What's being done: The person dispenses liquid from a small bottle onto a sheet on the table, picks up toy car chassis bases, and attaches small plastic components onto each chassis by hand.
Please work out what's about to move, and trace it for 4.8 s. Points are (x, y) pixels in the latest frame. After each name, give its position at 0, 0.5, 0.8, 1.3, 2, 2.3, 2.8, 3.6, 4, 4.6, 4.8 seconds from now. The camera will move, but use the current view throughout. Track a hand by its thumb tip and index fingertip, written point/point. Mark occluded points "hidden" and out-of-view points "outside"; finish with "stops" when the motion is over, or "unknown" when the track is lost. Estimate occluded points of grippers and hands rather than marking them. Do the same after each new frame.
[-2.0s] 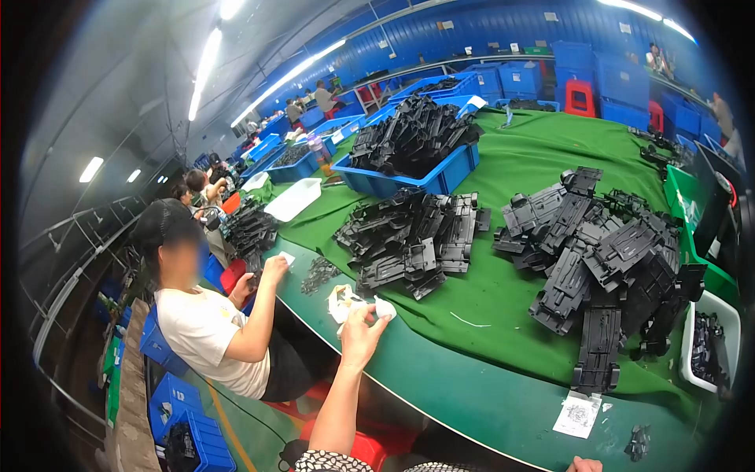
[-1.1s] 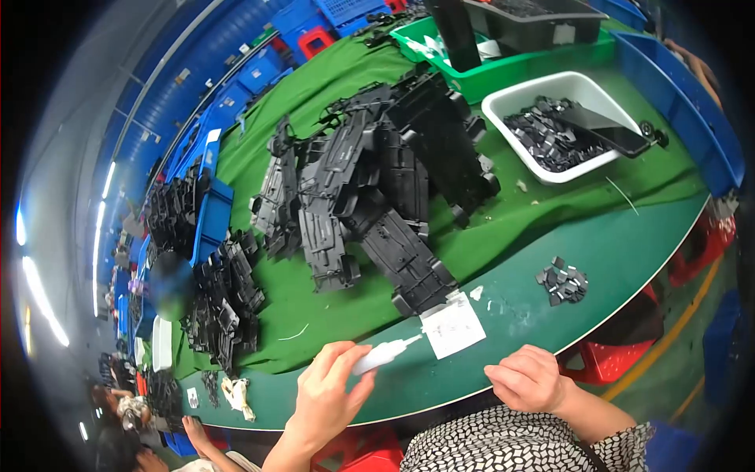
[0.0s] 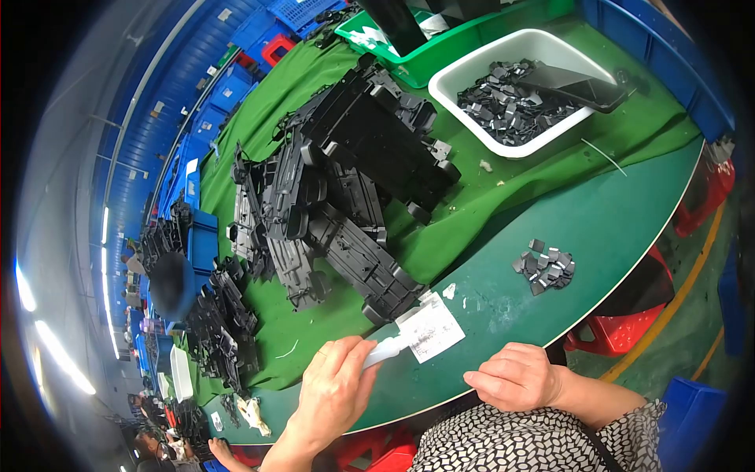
small white squeeze bottle: (382, 350) (385, 345) (388, 346) (392, 345) (400, 356) (405, 364) (392, 342) (399, 355) (409, 362) (389, 358) (390, 355)
left hand: (372, 368)/(373, 346) (374, 361)/(373, 341) (376, 364)/(378, 343) (380, 361)/(383, 341) (385, 384)/(398, 360) (395, 394)/(409, 370) (391, 358)/(383, 339) (387, 379)/(394, 352) (405, 392)/(418, 370) (386, 374)/(377, 352) (386, 368)/(379, 349)

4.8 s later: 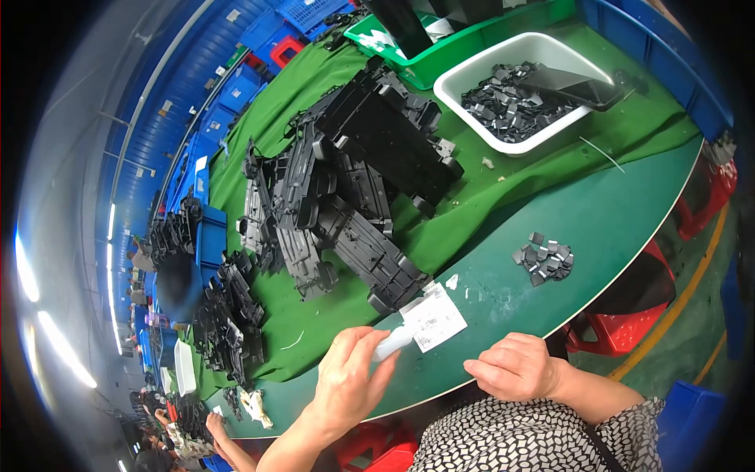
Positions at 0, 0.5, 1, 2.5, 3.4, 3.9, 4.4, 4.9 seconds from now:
small white squeeze bottle: (394, 341) (395, 341) (396, 341) (382, 340) (293, 366) (260, 398) stops
right hand: (481, 368)/(472, 364) (482, 369)/(474, 363) (481, 370)/(473, 363) (481, 368)/(472, 364) (472, 374)/(459, 370) (466, 372)/(453, 371) (405, 346)/(390, 346) (303, 237)/(270, 218)

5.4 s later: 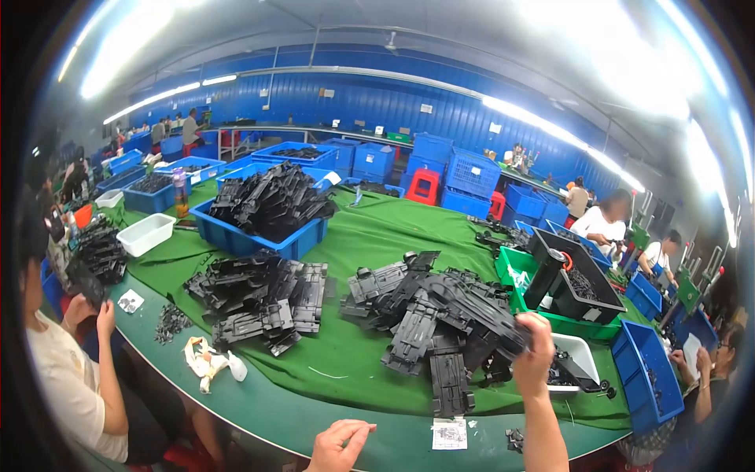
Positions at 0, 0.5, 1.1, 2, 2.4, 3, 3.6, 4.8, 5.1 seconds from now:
black toy car chassis: (478, 314) outside (384, 446) (381, 447) (378, 445) (376, 445) (376, 445) (377, 444) (373, 433)
small black plastic piece: hidden hidden hidden (524, 420) (479, 432) (466, 427) (452, 428) (453, 430) (458, 427)
left hand: (365, 431)/(372, 426) (429, 450)/(450, 467) (363, 441)/(392, 434) (357, 431)/(392, 429) (352, 432)/(390, 429) (356, 434)/(388, 429) (360, 438)/(387, 431) (359, 432)/(389, 428) (343, 417)/(386, 414)
right hand: (518, 338)/(520, 322) (465, 468)/(459, 457) (541, 433)/(541, 429) (523, 424)/(524, 420) (485, 433)/(481, 433) (474, 431)/(472, 424) (461, 431)/(462, 426) (464, 433)/(464, 430) (469, 432)/(468, 429)

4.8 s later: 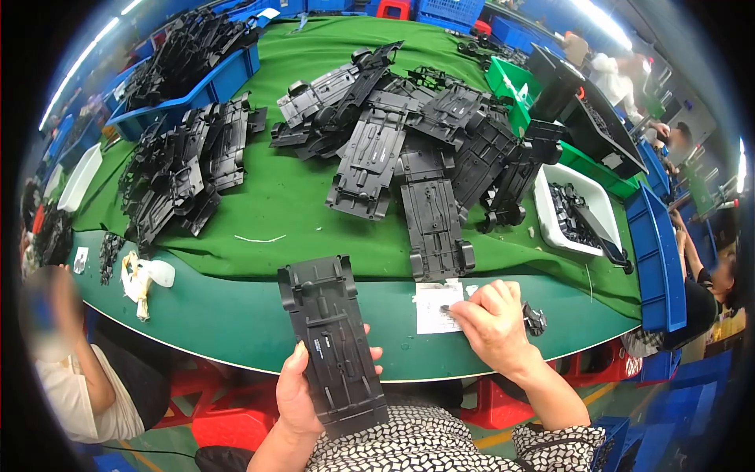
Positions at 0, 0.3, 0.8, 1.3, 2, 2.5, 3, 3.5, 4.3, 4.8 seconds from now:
black toy car chassis: (333, 346) (325, 327) (312, 321) (311, 325) (304, 330) (316, 360) (311, 332) (327, 328) (316, 327) (310, 326)
small black plastic piece: (445, 309) (452, 307) (403, 378) (392, 376) (392, 380) (397, 385) hidden hidden hidden hidden
small black plastic piece: hidden hidden hidden hidden hidden hidden hidden (530, 312) (491, 316) (445, 306)
left hand: (294, 340)/(344, 318) (268, 317)/(336, 295) (255, 338)/(325, 292) (263, 352)/(332, 299) (249, 372)/(325, 307) (242, 412)/(346, 338) (257, 340)/(311, 302) (270, 334)/(327, 300) (260, 333)/(321, 302) (258, 331)/(321, 301)
right hand: (461, 313)/(461, 310) (469, 315)/(466, 312) (430, 392)/(420, 381) (416, 389)/(411, 385) (419, 384)/(416, 379) (406, 390)/(400, 396) (529, 337)/(529, 330) (537, 316)/(539, 308) (500, 324)/(500, 317) (463, 318)/(458, 307)

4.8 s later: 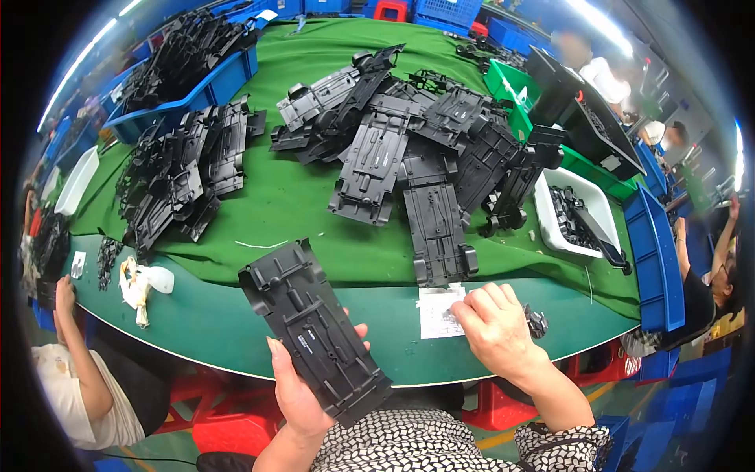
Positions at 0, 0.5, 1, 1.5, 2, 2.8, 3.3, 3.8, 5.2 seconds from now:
black toy car chassis: (315, 334) (322, 328) (323, 323) (348, 313) (352, 308) (348, 309) (324, 314) (253, 236) (156, 214)
black toy car chassis: (317, 98) (317, 98) (317, 98) (317, 98) (317, 98) (317, 98) (317, 98) (317, 98) (334, 91)
small black plastic piece: (449, 310) (453, 308) (464, 312) (386, 411) (366, 409) (357, 407) (363, 404) hidden hidden
left hand: (263, 340)/(326, 308) (273, 329)/(332, 302) (280, 318)/(335, 293) (300, 319)/(350, 293) (302, 324)/(349, 298) (297, 341)/(335, 301) (309, 387)/(322, 317) (173, 226)/(211, 194) (331, 85)/(327, 68)
right hand: (467, 322)/(462, 311) (465, 313)/(467, 310) (476, 313)/(476, 310) (411, 409)/(399, 407) (391, 411)/(378, 404) (387, 416)/(373, 408) (376, 403)/(373, 406) (475, 373)/(472, 365) (481, 364)/(486, 359)

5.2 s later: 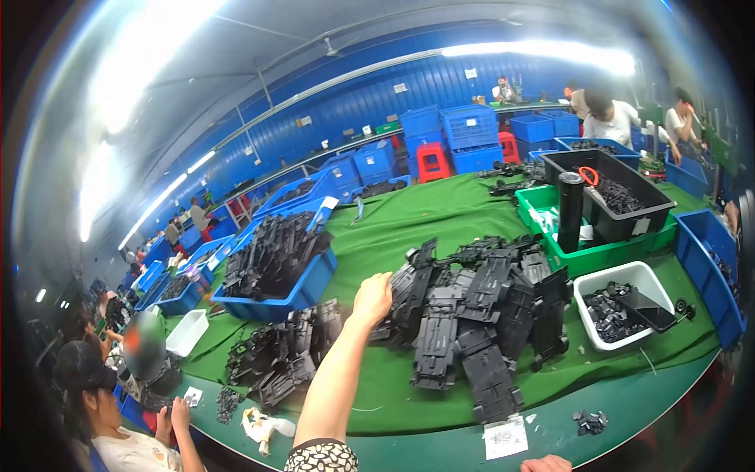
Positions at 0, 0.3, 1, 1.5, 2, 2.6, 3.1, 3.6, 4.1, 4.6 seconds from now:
black toy car chassis: (399, 287) (396, 301) (367, 276) (362, 356) (381, 441) (408, 463) (409, 454) (410, 457) (398, 466) (400, 466)
small black plastic piece: hidden hidden hidden hidden hidden (587, 422) (578, 419) (526, 447) (503, 437) (496, 437)
left hand: (394, 287)/(388, 272) (407, 303)/(395, 275) (361, 304)/(357, 274) (346, 359)/(380, 337) (345, 448)/(385, 420) (375, 464)/(415, 445) (378, 456)/(418, 438) (379, 462)/(420, 442) (368, 471)/(408, 450) (371, 470)/(410, 450)
right hand: (525, 468)/(527, 464) (526, 467)/(531, 463) (527, 469)/(530, 466) outside/(530, 469) outside/(532, 469) (593, 430)/(596, 423) (585, 422)/(586, 415) (535, 447)/(533, 440) (514, 437)/(513, 435) (508, 438)/(506, 435)

